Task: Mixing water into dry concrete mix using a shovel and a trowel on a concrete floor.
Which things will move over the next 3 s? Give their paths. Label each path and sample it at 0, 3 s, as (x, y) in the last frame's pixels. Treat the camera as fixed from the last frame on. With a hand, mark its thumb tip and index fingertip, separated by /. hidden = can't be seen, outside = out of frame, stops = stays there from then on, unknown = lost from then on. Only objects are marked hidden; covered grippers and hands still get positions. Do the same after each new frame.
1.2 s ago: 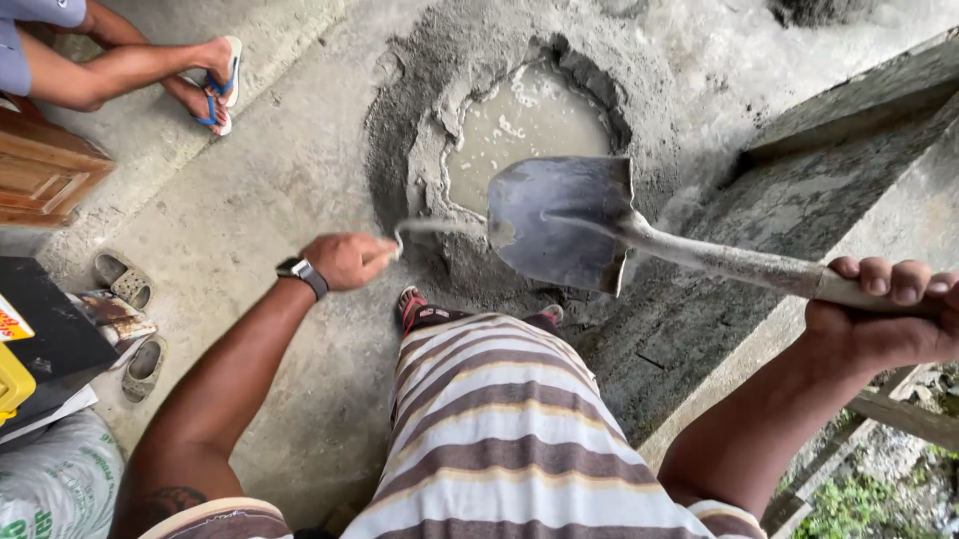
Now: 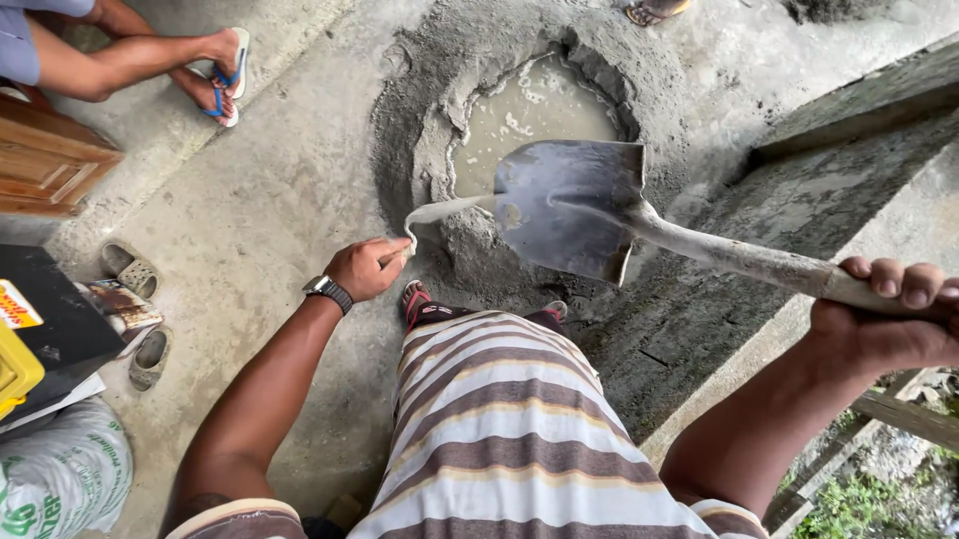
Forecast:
wooden-handled metal shovel: (662, 234) (579, 195)
blue-handled trowel: (427, 214) (379, 302)
left hand: (400, 263)/(410, 247) (385, 322)/(392, 333)
right hand: outside/(941, 296) (847, 260)/(804, 215)

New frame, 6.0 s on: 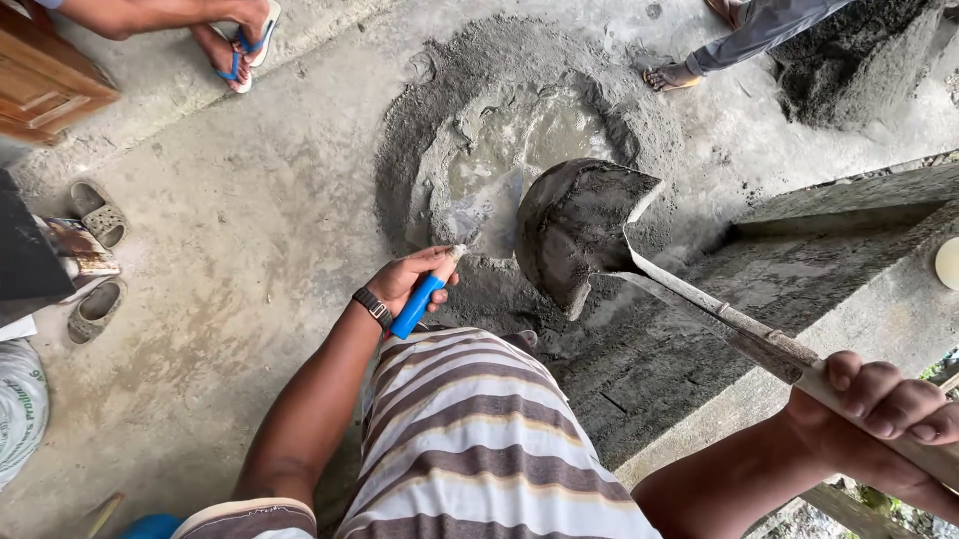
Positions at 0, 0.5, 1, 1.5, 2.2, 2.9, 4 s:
wooden-handled metal shovel: (667, 287) (685, 287) (691, 280) (706, 269) (714, 269) (704, 264) (695, 235)
blue-handled trowel: (472, 232) (494, 238) (499, 221) (514, 249) (523, 258) (531, 261) (509, 225)
left hand: (442, 257)/(454, 251) (455, 263)/(472, 256) (460, 255)/(476, 247) (464, 272)/(484, 264) (476, 281)/(494, 275) (479, 288)/(498, 282) (464, 285)/(480, 257)
right hand: outside/(915, 438) outside/(934, 441) outside/(923, 422) (949, 519)/(906, 413) (938, 512)/(902, 405) (923, 493)/(879, 390) outside/(936, 396)

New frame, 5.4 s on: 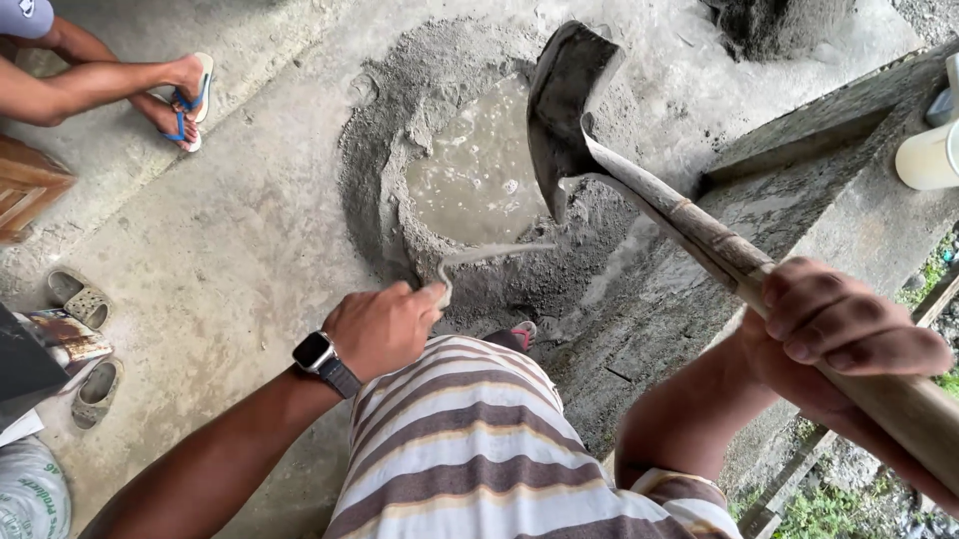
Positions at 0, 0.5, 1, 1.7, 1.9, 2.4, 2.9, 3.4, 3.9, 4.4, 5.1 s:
wooden-handled metal shovel: (629, 180) (624, 238) (576, 246) (575, 259) (578, 259) (573, 268) (559, 264) (575, 249) (569, 249) (574, 240) (572, 257)
blue-handled trowel: (462, 258) (417, 256) (435, 218) (460, 241) (445, 217) (430, 254) (421, 240) (457, 226) (430, 217) (475, 221) (457, 230)
left hand: (433, 312)/(444, 288) (423, 325)/(414, 301) (421, 282)/(416, 265) (426, 284)/(425, 261) (428, 273)/(424, 256) (453, 286)/(448, 293) (460, 272)/(455, 274) (478, 280)/(474, 278) (461, 271)/(463, 272) (488, 284)/(483, 275) (471, 287)/(467, 277)
right hand: (910, 431)/(851, 370) (783, 251)/(742, 259) (663, 219)/(657, 240) (661, 223)/(657, 247) (675, 228)/(669, 252) (750, 262)/(737, 270) (738, 269)/(711, 285) (747, 270)/(719, 286) (741, 274)/(714, 290) (732, 261)/(711, 276) (723, 273)/(705, 285)

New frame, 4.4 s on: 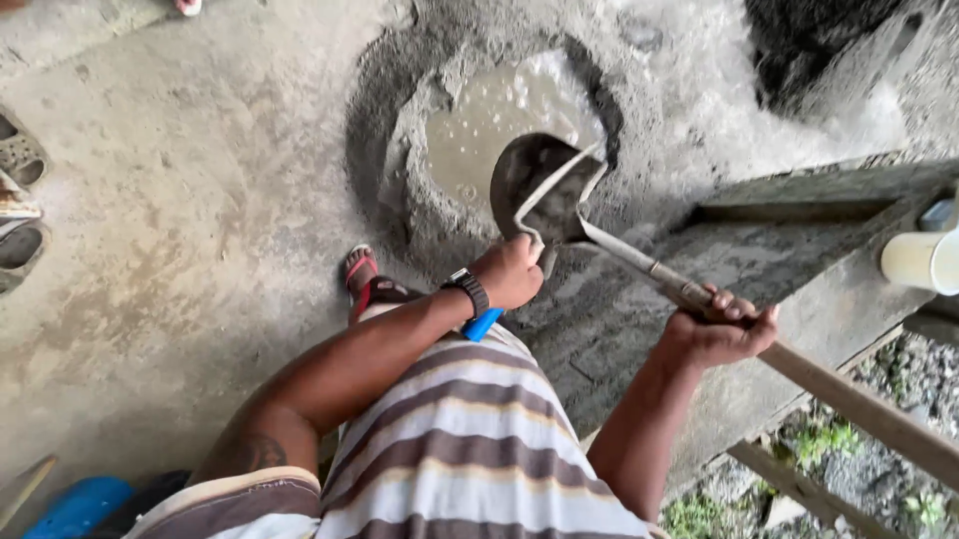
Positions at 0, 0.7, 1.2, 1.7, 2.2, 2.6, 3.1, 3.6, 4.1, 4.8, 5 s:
wooden-handled metal shovel: (620, 252) (614, 268) (616, 253) (619, 240) (620, 247) (629, 243) (698, 261) (728, 309) (676, 292) (639, 277) (639, 277)
blue-handled trowel: (530, 204) (518, 209) (521, 218) (505, 197) (501, 194) (511, 205) (481, 224) (480, 228) (516, 246) (516, 260) (492, 250)
left hand: (526, 271)/(520, 260) (517, 272)/(510, 259) (508, 281)/(502, 264) (502, 272)/(499, 260) (502, 270)/(497, 262) (496, 273)/(491, 266) (449, 262)/(442, 251) (444, 235)/(441, 213) (473, 254)/(466, 233) (475, 267)/(463, 246) (448, 255)/(449, 231)
right hand: (770, 317)/(746, 326) (757, 326)/(737, 332) (755, 319)/(735, 327) (753, 309)/(734, 319) (740, 315)/(724, 323) (747, 317)/(731, 323) (845, 331)/(817, 337) (904, 341)/(884, 349) (835, 312)/(820, 325) (783, 270)/(774, 280) (782, 271)/(773, 282)

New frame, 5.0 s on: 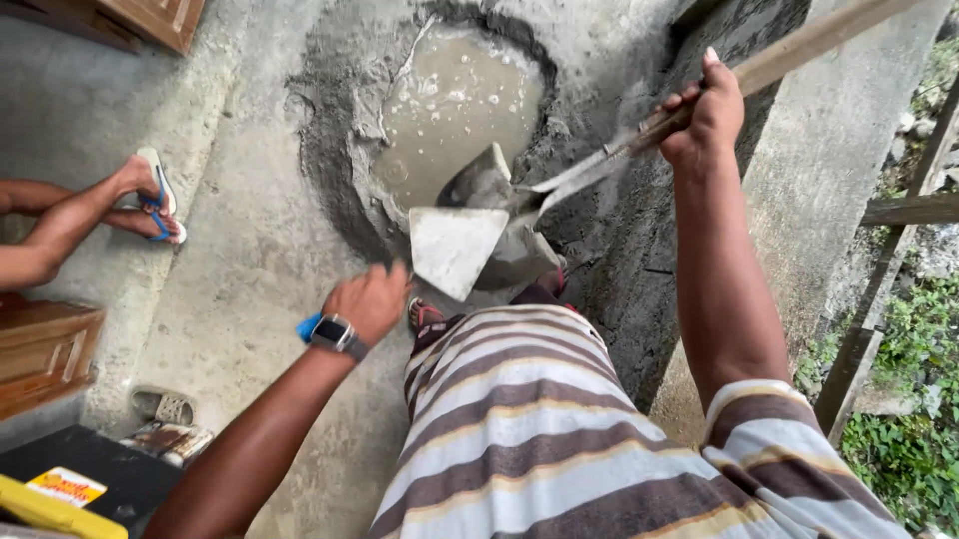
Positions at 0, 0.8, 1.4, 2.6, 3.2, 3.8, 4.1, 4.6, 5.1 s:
wooden-handled metal shovel: (581, 174) (569, 175) (573, 190) (551, 145) (503, 106) (535, 167) (579, 127) (554, 161) (567, 166)
blue-handled trowel: (442, 255) (411, 253) (453, 260) (337, 247) (424, 182) (448, 193) (367, 275) (463, 227) (469, 254)
left hand: (408, 288)/(397, 268) (380, 278)/(361, 267) (427, 295)/(409, 287) (376, 291)/(364, 288) (453, 229)/(444, 245) (444, 255)/(447, 247) (367, 332)/(364, 329) (447, 276)/(431, 294) (453, 318)/(432, 325)
right hand: (706, 56)/(705, 73) (691, 58)/(694, 78) (694, 90)/(695, 110) (672, 110)/(687, 123) (546, 79)/(579, 86) (656, 110)/(679, 110) (753, 130)/(779, 116) (946, 226)/(834, 171) (920, 276)/(822, 202)

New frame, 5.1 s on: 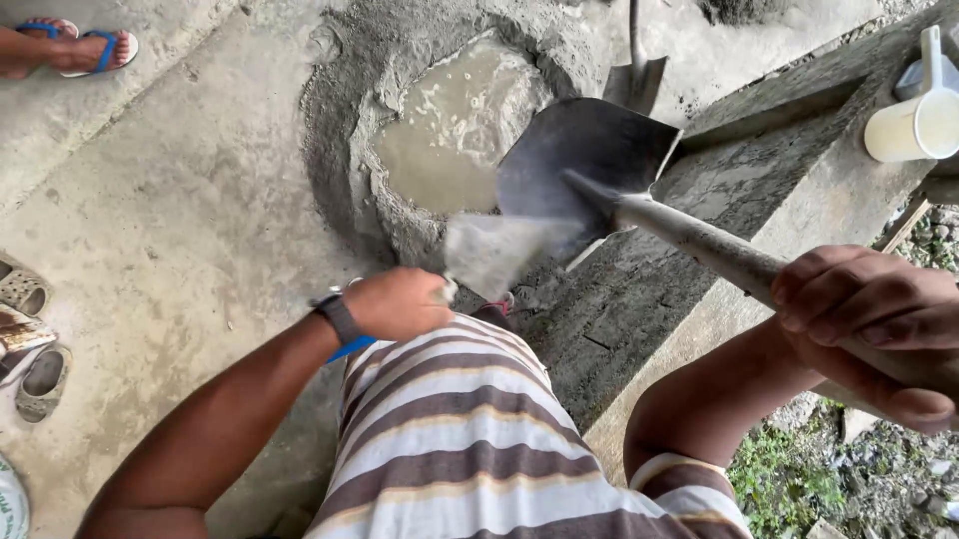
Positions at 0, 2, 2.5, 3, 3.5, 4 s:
wooden-handled metal shovel: (659, 220) hidden hidden outside outside outside
blue-handled trowel: (482, 258) (712, 280) (698, 276) (942, 329) outside (901, 178)
left hand: (442, 312)/(418, 311) (681, 332)/(681, 316) (670, 310)/(664, 289) (889, 346)/(886, 323) outside (812, 252)/(838, 238)

